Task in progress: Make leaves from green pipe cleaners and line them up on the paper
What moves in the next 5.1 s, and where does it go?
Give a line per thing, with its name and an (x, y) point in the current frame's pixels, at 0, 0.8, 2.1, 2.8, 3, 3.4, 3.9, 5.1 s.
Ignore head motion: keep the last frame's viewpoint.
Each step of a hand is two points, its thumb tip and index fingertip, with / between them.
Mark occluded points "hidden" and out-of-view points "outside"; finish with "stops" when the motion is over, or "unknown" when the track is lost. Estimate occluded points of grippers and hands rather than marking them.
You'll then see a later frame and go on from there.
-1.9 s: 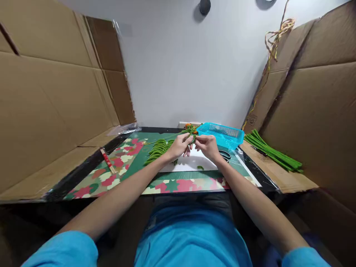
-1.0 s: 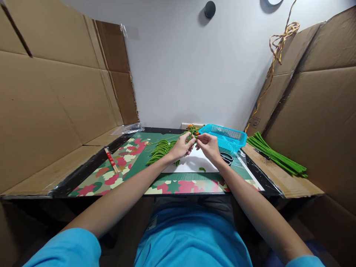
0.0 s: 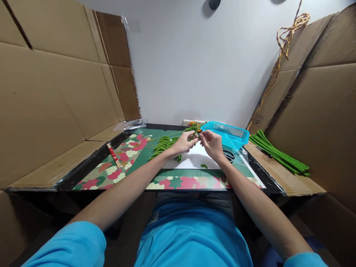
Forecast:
left hand: (200, 139)/(200, 138) (198, 139)/(198, 140) (198, 136)/(196, 137) (196, 133)/(196, 133) (196, 133)/(196, 133) (196, 134)/(197, 134) (198, 137)/(196, 139) (196, 137)/(196, 138)
right hand: (197, 133)/(198, 137) (198, 137)/(195, 139) (192, 139)/(195, 137) (196, 138)/(195, 143) (195, 138)/(194, 142) (196, 139)/(195, 142) (196, 134)/(198, 143) (197, 140)/(194, 138)

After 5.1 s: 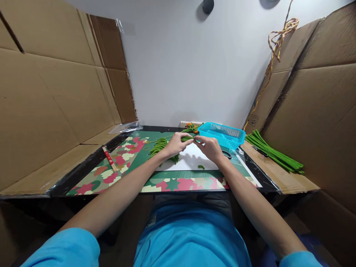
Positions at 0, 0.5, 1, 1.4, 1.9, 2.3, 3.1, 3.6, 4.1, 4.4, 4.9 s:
right hand: (194, 142)/(192, 139) (195, 141)/(194, 144) (193, 143)/(194, 140) (194, 143)/(194, 143) (193, 141)/(195, 146) (193, 136)/(192, 138) (195, 135)/(199, 144) (194, 138)/(197, 143) (201, 133)/(206, 142) (196, 134)/(198, 143) (196, 135)/(203, 142)

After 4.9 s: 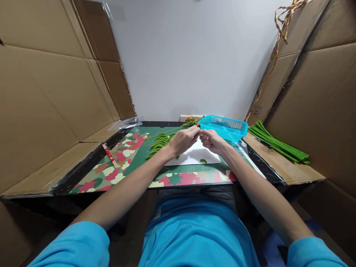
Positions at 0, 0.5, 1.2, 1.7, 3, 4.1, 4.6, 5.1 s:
left hand: (200, 135)/(200, 135) (197, 128)/(198, 132) (199, 134)/(197, 136) (199, 133)/(199, 136) (197, 130)/(195, 134) (198, 131)/(197, 138) (203, 137)/(200, 144) (200, 138)/(199, 142)
right hand: (196, 128)/(204, 136) (199, 126)/(201, 134) (196, 129)/(202, 137) (194, 132)/(199, 136) (194, 129)/(196, 135) (200, 123)/(200, 130) (196, 129)/(197, 133) (194, 131)/(194, 132)

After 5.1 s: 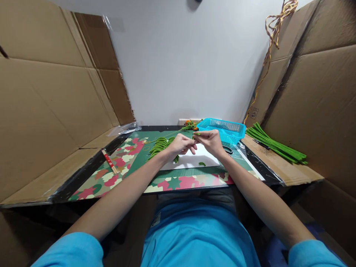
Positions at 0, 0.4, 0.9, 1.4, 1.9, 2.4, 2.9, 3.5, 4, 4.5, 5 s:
curved green pipe cleaner leaf: (195, 136) (196, 137) (196, 137) (196, 135) (204, 153) (203, 156) (201, 151) (198, 147) (158, 151) (163, 162) (163, 159)
small green pipe cleaner piece: (202, 164) (202, 164) (202, 164) (202, 164) (202, 164) (204, 160) (206, 156) hidden hidden hidden hidden
left hand: (199, 141)/(197, 145) (199, 139)/(197, 146) (199, 140)/(198, 143) (198, 140)/(195, 141) (202, 163)/(199, 160) (202, 158)/(200, 160) (206, 152)/(205, 150) (207, 146)/(205, 147) (168, 151)/(174, 150) (172, 162)/(173, 163) (170, 160)/(168, 158)
right hand: (192, 135)/(192, 136) (195, 133)/(193, 134) (195, 133)/(196, 137) (197, 135)/(196, 136) (210, 153)/(207, 154) (207, 156)/(206, 159) (204, 151)/(206, 155) (203, 149)/(202, 149) (184, 159)/(181, 155) (180, 169)/(177, 169) (182, 170)/(179, 169)

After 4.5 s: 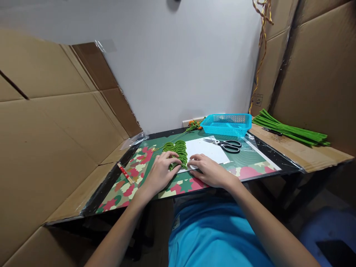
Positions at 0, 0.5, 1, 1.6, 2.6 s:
curved green pipe cleaner leaf: (174, 165) (173, 163) (161, 168) stops
left hand: (181, 164)/(182, 166) (179, 163)/(177, 161) (168, 166)/(164, 167) (172, 124)/(173, 132) (164, 139)/(166, 142)
right hand: (190, 171)/(187, 170) (191, 171)/(189, 171) (190, 172)/(187, 173) (192, 120)/(191, 124) (202, 147)/(197, 145)

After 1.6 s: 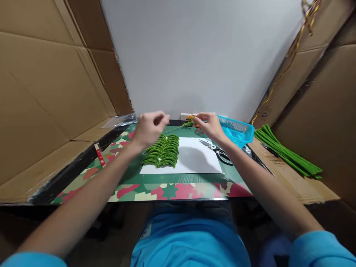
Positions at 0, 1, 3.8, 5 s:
long green pipe cleaner: hidden hidden (272, 125) (218, 130)
left hand: (170, 118)/(168, 127) (156, 130)/(157, 133) unknown
right hand: (193, 119)/(191, 123) (197, 151)/(192, 148) (267, 121)/(269, 121) (221, 126)/(217, 121)

